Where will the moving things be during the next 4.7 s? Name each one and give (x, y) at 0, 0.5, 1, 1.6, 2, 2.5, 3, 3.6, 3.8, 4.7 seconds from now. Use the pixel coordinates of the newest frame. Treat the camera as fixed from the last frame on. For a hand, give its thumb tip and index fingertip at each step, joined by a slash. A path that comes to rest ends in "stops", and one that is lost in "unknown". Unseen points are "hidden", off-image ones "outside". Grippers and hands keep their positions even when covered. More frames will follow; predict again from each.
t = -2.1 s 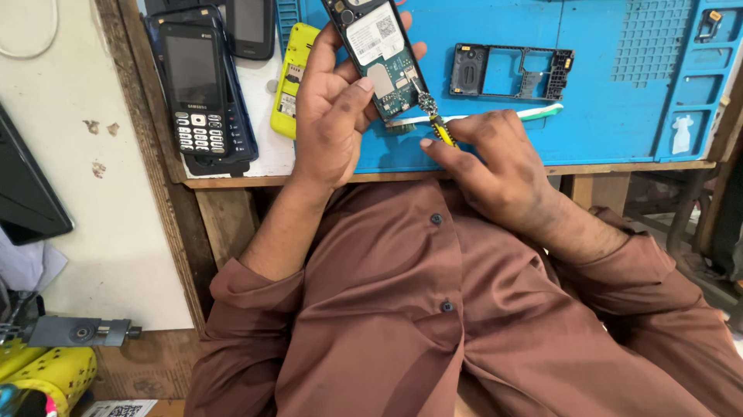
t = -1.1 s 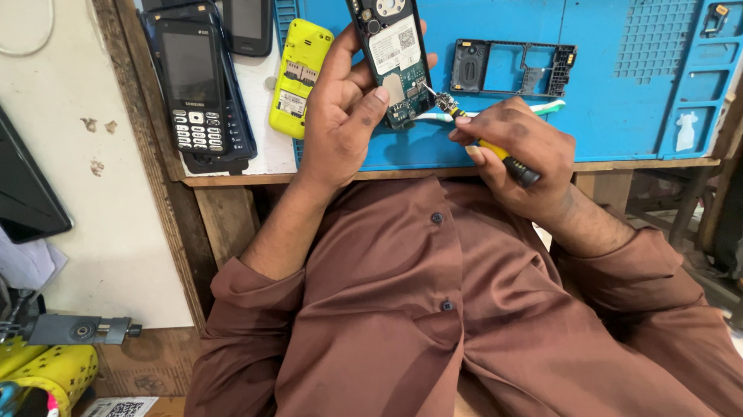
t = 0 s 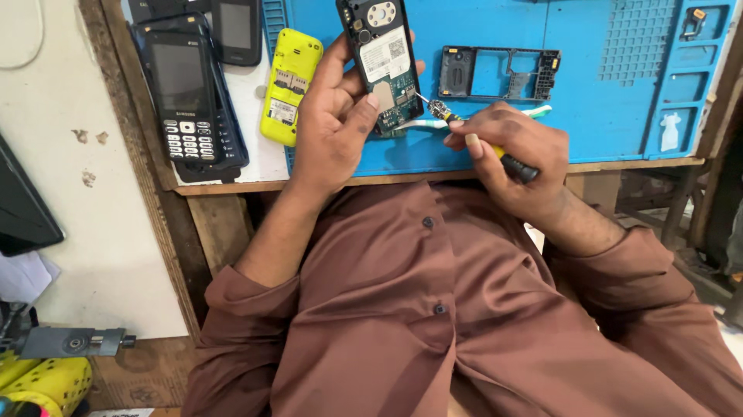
opened black phone with exposed circuit board: (385, 60) (381, 59) (371, 54) (367, 50) (364, 49) (364, 49) (368, 50) (376, 53) stops
yellow and black screwdriver: (474, 137) (470, 139) (456, 140) (447, 138) (446, 138) (446, 139) (464, 133) (448, 152) stops
left hand: (382, 93)/(369, 33) (377, 93)/(363, 32) (365, 91)/(356, 16) (359, 88)/(350, 12) (359, 84)/(350, 14) (357, 82)/(348, 14) (363, 85)/(350, 20) (372, 87)/(359, 22) (374, 86)/(360, 24) (377, 89)/(364, 29)
right hand: (472, 135)/(460, 127) (463, 137)/(453, 128) (447, 150)/(442, 134) (434, 155)/(431, 132) (435, 155)/(432, 132) (432, 155)/(430, 133) (455, 142)/(451, 122) (441, 166)/(435, 146) (438, 169)/(432, 147) (438, 165)/(429, 141)

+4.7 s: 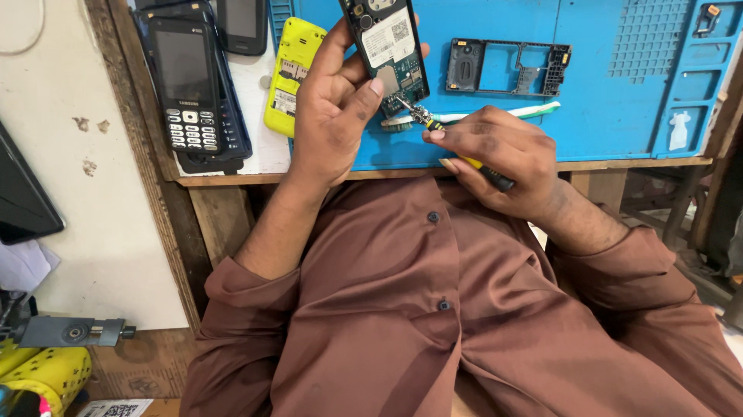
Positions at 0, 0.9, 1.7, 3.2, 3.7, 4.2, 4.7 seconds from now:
yellow and black screwdriver: (453, 142) (454, 141) (456, 152) (467, 158) (467, 156) (471, 150) (494, 136)
right hand: (444, 159)/(435, 134) (447, 156)/(438, 133) (450, 160)/(442, 143) (461, 161)/(452, 151) (463, 159)/(451, 147) (470, 155)/(457, 141) (508, 128)/(479, 129)

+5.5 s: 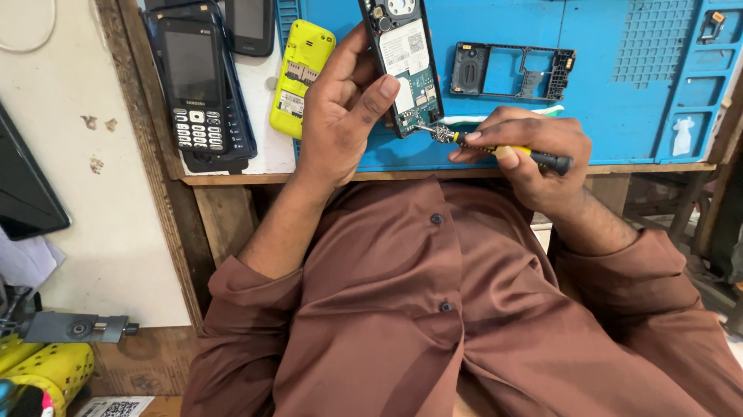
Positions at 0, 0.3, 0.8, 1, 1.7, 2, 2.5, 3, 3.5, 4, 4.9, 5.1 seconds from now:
opened black phone with exposed circuit board: (404, 58) (402, 60) (405, 57) (404, 58) (408, 56) (407, 55) (406, 45) stops
yellow and black screwdriver: (490, 146) (487, 148) (486, 148) (486, 147) (496, 132) (497, 130) (501, 112) (498, 111) (503, 110) (505, 110) (509, 111) (498, 124)
left hand: (394, 82)/(379, 26) (392, 84)/(380, 22) (393, 85)/(381, 25) (393, 86)/(381, 20) (394, 85)/(386, 26) (395, 82)/(388, 28) (390, 70)/(384, 16) (393, 68)/(386, 12) (393, 65)/(386, 9) (395, 67)/(387, 9) (389, 64)/(380, 8) (390, 63)/(383, 10)
right hand: (503, 150)/(475, 138) (509, 162)/(473, 140) (501, 158)/(471, 139) (500, 156)/(470, 138) (504, 136)/(479, 122) (500, 132)/(478, 117) (509, 116)/(483, 99) (504, 115)/(481, 100) (509, 112)/(483, 97) (513, 118)/(489, 90) (507, 117)/(493, 94) (500, 123)/(485, 109)

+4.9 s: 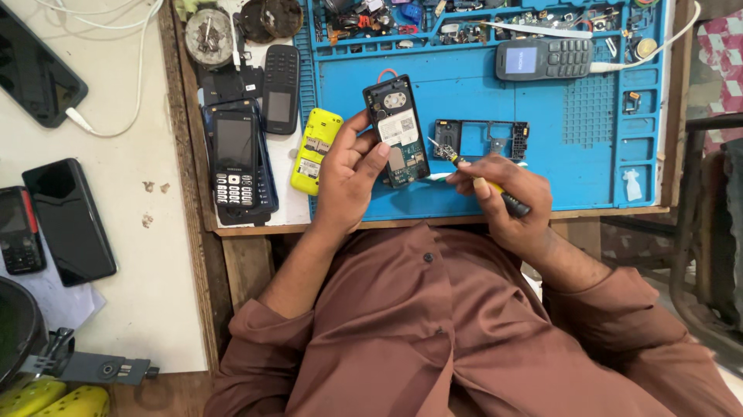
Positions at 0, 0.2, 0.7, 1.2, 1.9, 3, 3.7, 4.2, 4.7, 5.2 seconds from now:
yellow and black screwdriver: (477, 176) (470, 186) (473, 189) (468, 188) (465, 188) (464, 189) (457, 195) stops
right hand: (476, 180)/(463, 164) (471, 185)/(459, 176) (474, 186)/(460, 182) (466, 190)/(454, 178) (464, 188)/(454, 180) (466, 187)/(454, 183) (452, 199)/(446, 188) (451, 198)/(446, 187) (449, 200)/(443, 186) (451, 195)/(445, 181)

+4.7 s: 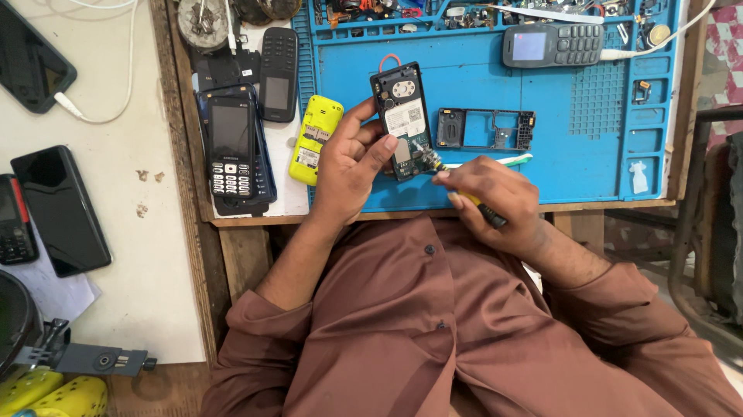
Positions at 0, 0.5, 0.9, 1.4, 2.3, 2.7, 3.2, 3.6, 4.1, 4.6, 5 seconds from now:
yellow and black screwdriver: (459, 184) (460, 180) (466, 175) (470, 175) (484, 161) (473, 177) (472, 175) (482, 166) (471, 178) stops
right hand: (453, 191)/(447, 176) (455, 186)/(449, 172) (459, 178)/(454, 164) (463, 179)/(459, 163) (494, 169)/(470, 149) (467, 183)/(462, 167) (467, 181)/(464, 163) (484, 171)/(469, 153) (467, 183)/(462, 170) stops

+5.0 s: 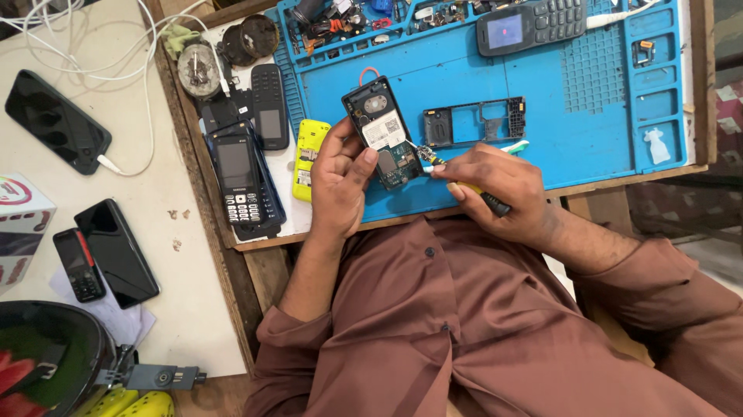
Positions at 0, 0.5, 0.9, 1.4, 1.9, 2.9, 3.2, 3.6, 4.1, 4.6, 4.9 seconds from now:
opened black phone with exposed circuit board: (383, 132) (384, 135) (388, 142) (389, 145) (391, 141) (396, 135) (395, 134) (394, 136) (398, 147) stops
yellow and black screwdriver: (456, 178) (451, 180) (451, 185) (447, 189) (443, 189) (438, 190) (442, 187) (466, 158) stops
left hand: (374, 152)/(362, 114) (375, 152)/(362, 113) (382, 157)/(369, 118) (378, 160)/(370, 119) (383, 161)/(370, 119) (389, 164)/(372, 117) (387, 162)/(371, 117) (387, 162)/(371, 117) (385, 167)/(375, 122) stops
right hand: (453, 184)/(440, 171) (448, 189)/(439, 175) (446, 195)/(434, 180) (443, 203)/(428, 185) (441, 205)/(427, 185) (432, 215)/(420, 183) (437, 209)/(426, 177) (466, 176)/(453, 141) (466, 173)/(456, 139) stops

